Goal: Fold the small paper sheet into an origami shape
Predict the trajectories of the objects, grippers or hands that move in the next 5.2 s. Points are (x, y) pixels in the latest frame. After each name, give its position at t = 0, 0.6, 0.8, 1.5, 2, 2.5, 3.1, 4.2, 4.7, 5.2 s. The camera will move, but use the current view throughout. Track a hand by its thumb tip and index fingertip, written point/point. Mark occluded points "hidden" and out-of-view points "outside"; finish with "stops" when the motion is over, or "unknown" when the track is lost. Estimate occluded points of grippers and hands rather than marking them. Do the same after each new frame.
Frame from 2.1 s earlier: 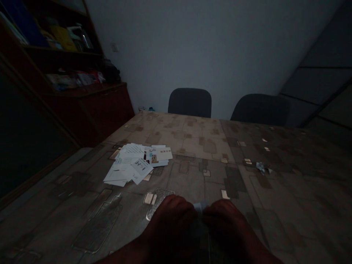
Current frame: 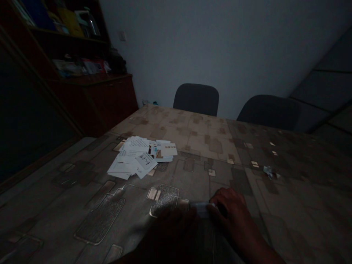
left hand: (195, 251)/(198, 220) (192, 247)/(198, 219) (192, 247)/(197, 219) (196, 244)/(196, 220) (198, 250)/(196, 220) (190, 236)/(193, 221) (183, 242)/(190, 220) (182, 240)/(190, 219) (190, 251)/(194, 220) (182, 242)/(187, 219)
right hand: (208, 206)/(211, 211) (209, 204)/(213, 210) (208, 205)/(212, 209) (217, 219)/(210, 220) (223, 224)/(214, 219) (228, 223)/(214, 218) (210, 211)/(211, 207) (218, 211)/(215, 193) (217, 211)/(214, 195) (216, 212)/(208, 198)

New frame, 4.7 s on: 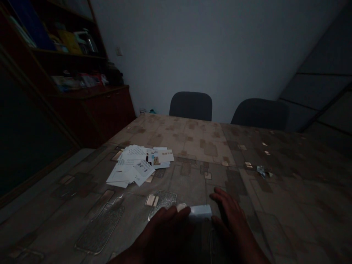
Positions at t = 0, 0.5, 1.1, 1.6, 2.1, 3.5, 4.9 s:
small pale printed origami paper: (200, 212) (199, 213) (199, 201) (201, 200) (199, 199) (199, 211) (198, 210)
left hand: (190, 256)/(193, 224) (182, 249)/(186, 224) (192, 217)/(193, 203) (201, 201)/(194, 206) (197, 200)/(191, 203) (184, 215)/(197, 213) (197, 217)/(200, 198)
right hand: (215, 214)/(211, 198) (215, 215)/(206, 201) (213, 206)/(212, 206) (209, 204)/(204, 179) (216, 201)/(208, 188) (208, 215)/(206, 218) (207, 214)/(206, 214)

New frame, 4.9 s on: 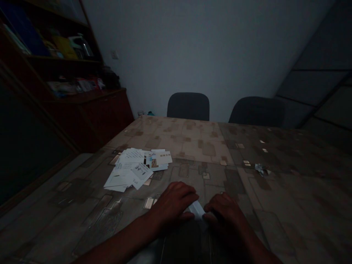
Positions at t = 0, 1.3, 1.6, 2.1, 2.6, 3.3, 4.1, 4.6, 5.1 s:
left hand: (196, 218)/(199, 199) (185, 221)/(182, 229) (180, 221)/(180, 227) (180, 215)/(180, 213) (187, 234)/(192, 222) (186, 238)/(190, 218) (189, 243)/(191, 217) (190, 242)/(194, 220) (190, 244)/(192, 220)
right hand: (207, 215)/(206, 215) (211, 217)/(205, 223) (210, 218)/(202, 223) (201, 211)/(204, 215) (204, 211)/(204, 215) (202, 209)/(204, 215) (201, 208)/(204, 214) (205, 208)/(203, 202) (206, 211)/(203, 190)

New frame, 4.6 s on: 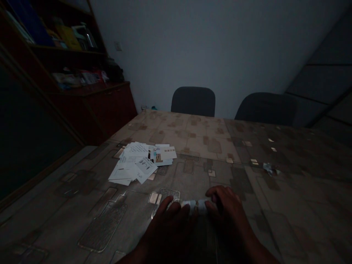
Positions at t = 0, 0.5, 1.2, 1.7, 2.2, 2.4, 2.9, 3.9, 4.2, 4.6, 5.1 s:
small pale printed origami paper: (195, 207) (195, 205) (194, 207) (195, 206) (195, 206) (194, 206) (194, 207) (199, 182) (194, 178) (199, 185) (203, 180)
left hand: (194, 237)/(198, 216) (193, 239)/(196, 216) (179, 230)/(185, 218) (177, 227)/(185, 219) (186, 226)/(192, 215) (178, 222)/(186, 216) (174, 218)/(186, 209) (196, 187)/(190, 197) (192, 183)/(191, 190) (193, 192)/(192, 196) (188, 183)/(189, 187)
right hand: (209, 205)/(207, 199) (210, 208)/(207, 187) (201, 207)/(200, 185) (210, 208)/(209, 186) (213, 208)/(208, 186) (212, 209)/(204, 191) (205, 206)/(201, 204) (211, 190)/(212, 195) (219, 183)/(217, 184) (207, 192)/(211, 197) (213, 186)/(219, 195)

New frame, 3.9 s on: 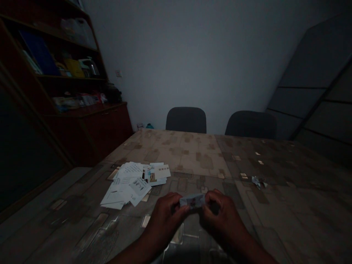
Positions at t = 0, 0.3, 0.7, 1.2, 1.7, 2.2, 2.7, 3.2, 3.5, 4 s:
small pale printed origami paper: (193, 201) (187, 196) (193, 204) (196, 198) (196, 200) (198, 209) (196, 212) stops
left hand: (189, 206)/(184, 217) (185, 202)/(185, 210) (187, 212)/(186, 216) (181, 203)/(182, 207) (182, 202)/(183, 206) (184, 208)/(188, 212) (188, 210)/(190, 217) (191, 216)/(194, 221) (193, 215)/(195, 221) (193, 221)/(197, 220)
right hand: (204, 208)/(205, 213) (210, 199)/(209, 202) (200, 210)/(203, 216) (205, 204)/(211, 213) (203, 207)/(204, 213) (208, 209)/(206, 214) (204, 214)/(203, 220) (201, 218)/(202, 224) (201, 219)/(202, 221) (200, 217)/(200, 215)

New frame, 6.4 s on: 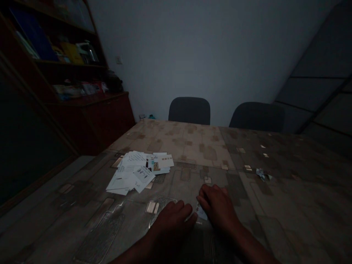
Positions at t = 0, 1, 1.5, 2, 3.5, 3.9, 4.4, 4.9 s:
small pale printed origami paper: (201, 212) (200, 212) (202, 211) (202, 211) (201, 214) (198, 219) stops
left hand: (189, 219)/(193, 219) (186, 219)/(197, 220) (190, 221)/(201, 218) (196, 221)/(198, 217) (184, 215)/(191, 220) (194, 217)/(187, 227) (193, 216)/(188, 229) (188, 218)/(188, 226)
right hand: (201, 198)/(202, 202) (209, 221)/(201, 222) (213, 222)/(210, 228) (209, 208)/(208, 205) (207, 222)/(199, 213) (204, 227)/(196, 218) (206, 223)/(199, 222) (205, 221)/(205, 226)

